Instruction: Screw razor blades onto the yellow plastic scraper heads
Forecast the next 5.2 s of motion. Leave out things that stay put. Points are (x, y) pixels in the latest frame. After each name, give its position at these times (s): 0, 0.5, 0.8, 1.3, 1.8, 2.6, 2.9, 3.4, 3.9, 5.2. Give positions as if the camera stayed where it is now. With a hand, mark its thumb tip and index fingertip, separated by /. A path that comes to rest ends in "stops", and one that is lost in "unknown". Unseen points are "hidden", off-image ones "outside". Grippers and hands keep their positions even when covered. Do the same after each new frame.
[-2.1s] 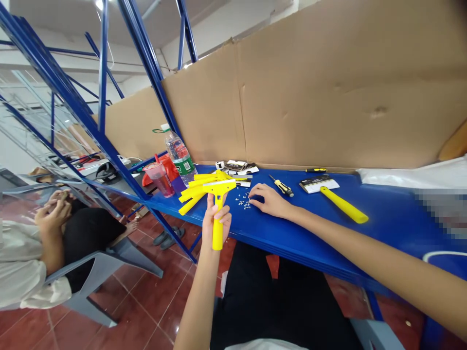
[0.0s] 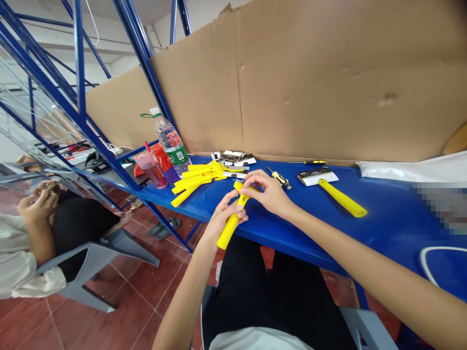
yellow plastic scraper: (233, 216) (238, 217) (238, 215) (218, 206) (226, 211) (229, 210) (229, 211) (230, 213) (231, 213) (240, 216)
black and yellow screwdriver: (280, 180) (280, 180) (280, 180) (280, 180) (280, 180) (280, 180) (280, 180) (280, 180) (280, 180) (274, 158)
left hand: (243, 206)/(238, 192) (245, 206)/(242, 192) (242, 202)/(237, 190) (219, 197)/(212, 184) (228, 201)/(221, 187) (233, 199)/(225, 187) (234, 199)/(225, 186) (236, 200)/(227, 187) (235, 200)/(228, 189) (243, 205)/(240, 192)
right hand: (240, 189)/(244, 189) (240, 193)/(248, 184) (246, 180)/(251, 180) (249, 196)/(245, 194) (252, 193)/(249, 194) (250, 181)/(243, 181) (248, 184)/(244, 187) (242, 188)/(246, 188) (244, 190)/(249, 182) (278, 149)/(287, 141)

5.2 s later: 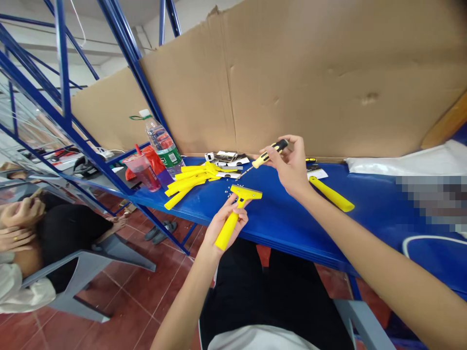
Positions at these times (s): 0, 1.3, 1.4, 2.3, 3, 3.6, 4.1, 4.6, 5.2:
yellow plastic scraper: (234, 216) (241, 221) (241, 221) (243, 223) (238, 221) (243, 223) (240, 221) stops
black and yellow screwdriver: (264, 157) (261, 167) (260, 168) (252, 173) (248, 170) (253, 170) (247, 169) (247, 167) (241, 169)
left hand: (236, 204)/(234, 192) (246, 209)/(244, 196) (247, 209)/(244, 196) (249, 209)/(244, 199) (243, 207)/(238, 198) (247, 206)/(240, 197) (246, 207)/(239, 196) stops
right hand: (267, 149)/(277, 140) (256, 163)/(266, 136) (257, 163)/(266, 135) (247, 174)/(254, 146) (233, 172)/(244, 149) (246, 161)/(248, 146) (240, 164)/(245, 140) (244, 162)/(246, 139) (238, 169)/(240, 142)

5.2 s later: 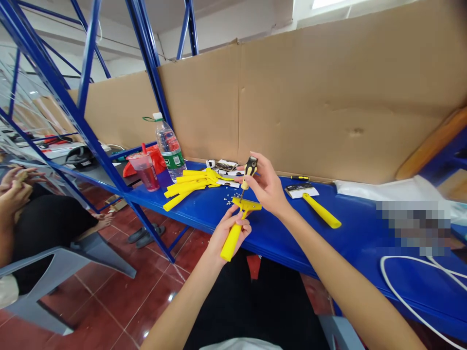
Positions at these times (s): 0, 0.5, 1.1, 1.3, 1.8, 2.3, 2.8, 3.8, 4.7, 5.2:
black and yellow screwdriver: (247, 178) (248, 177) (250, 177) (249, 176) (250, 175) (247, 175) (249, 177) (249, 176) (260, 172) (258, 173)
right hand: (244, 178)/(249, 154) (241, 180)/(249, 153) (243, 179)/(250, 150) (243, 179)/(249, 150) (242, 179)/(247, 151) (241, 179)/(246, 151) (242, 178)/(250, 153) (240, 180)/(250, 154) (256, 170)/(267, 146) (254, 172)/(263, 149)

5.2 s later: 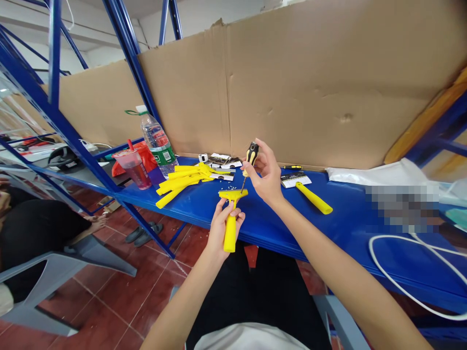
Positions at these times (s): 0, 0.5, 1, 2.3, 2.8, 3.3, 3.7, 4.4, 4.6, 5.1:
black and yellow screwdriver: (249, 164) (249, 166) (246, 169) (246, 167) (244, 165) (245, 167) (248, 168) (252, 166) (248, 163) (257, 171)
right hand: (244, 164)/(254, 139) (250, 163)/(254, 145) (242, 168)/(246, 143) (239, 168)/(249, 142) (239, 168)/(249, 142) (238, 167)/(247, 143) (243, 166)/(254, 140) (243, 163)/(251, 141) (241, 164)/(249, 142) (253, 172)/(259, 149)

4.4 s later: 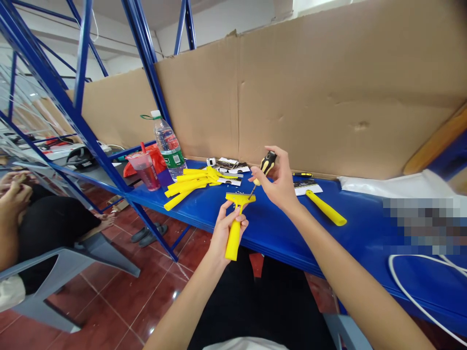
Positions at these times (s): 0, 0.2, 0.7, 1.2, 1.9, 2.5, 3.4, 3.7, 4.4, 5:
yellow plastic scraper: (236, 224) (235, 223) (235, 223) (242, 228) (244, 228) (244, 228) (243, 228) (242, 228) (206, 209) (200, 213)
black and yellow screwdriver: (263, 172) (259, 169) (268, 178) (300, 213) (302, 213) (302, 214) (298, 214) (297, 214) (324, 192) (317, 199)
left hand: (242, 207)/(230, 201) (241, 207)/(230, 201) (240, 207)/(230, 200) (252, 219)/(242, 205) (256, 221)/(245, 207) (256, 220)/(245, 206) (254, 219)/(242, 206) (254, 220)/(242, 206) (208, 197)/(195, 184) (201, 200)/(202, 192)
right hand: (254, 168)/(262, 147) (252, 169)/(261, 147) (264, 178)/(271, 155) (302, 216)/(303, 208) (300, 216)/(310, 207) (299, 215)/(307, 206) (295, 217)/(298, 207) (294, 216)/(299, 210) (330, 193)/(327, 193) (317, 197)/(316, 208)

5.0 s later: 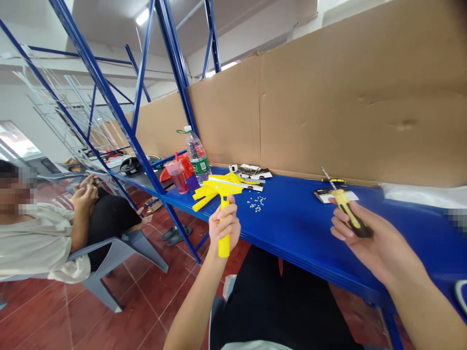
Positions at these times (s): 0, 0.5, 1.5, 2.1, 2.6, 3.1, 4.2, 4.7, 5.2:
yellow plastic scraper: (225, 214) (242, 211) (268, 223) (310, 200) (310, 200) (309, 199) (332, 207) (334, 210) (322, 202)
black and yellow screwdriver: (345, 205) (331, 210) (288, 244) (319, 220) (318, 218) (327, 220) (335, 221) (336, 222) (394, 227)
black and white cardboard sleeve: hidden hidden hidden (254, 170) (259, 164) (298, 232) (300, 229) (300, 227) (295, 214)
left hand: (226, 202)/(226, 195) (240, 199)/(247, 200) (263, 213)/(272, 224) (264, 170)/(250, 166) (266, 175)/(256, 150) (300, 258)/(287, 200) (264, 223)/(298, 206) (299, 225)/(299, 216) (290, 221)/(284, 217)
right hand: (346, 203)/(345, 215) (324, 210)/(327, 212) (264, 247)/(271, 244) (301, 212)/(305, 224) (299, 214)/(305, 222) (303, 217)/(316, 226) (296, 223)/(321, 226) (297, 219)/(322, 229) (356, 204)/(371, 221)

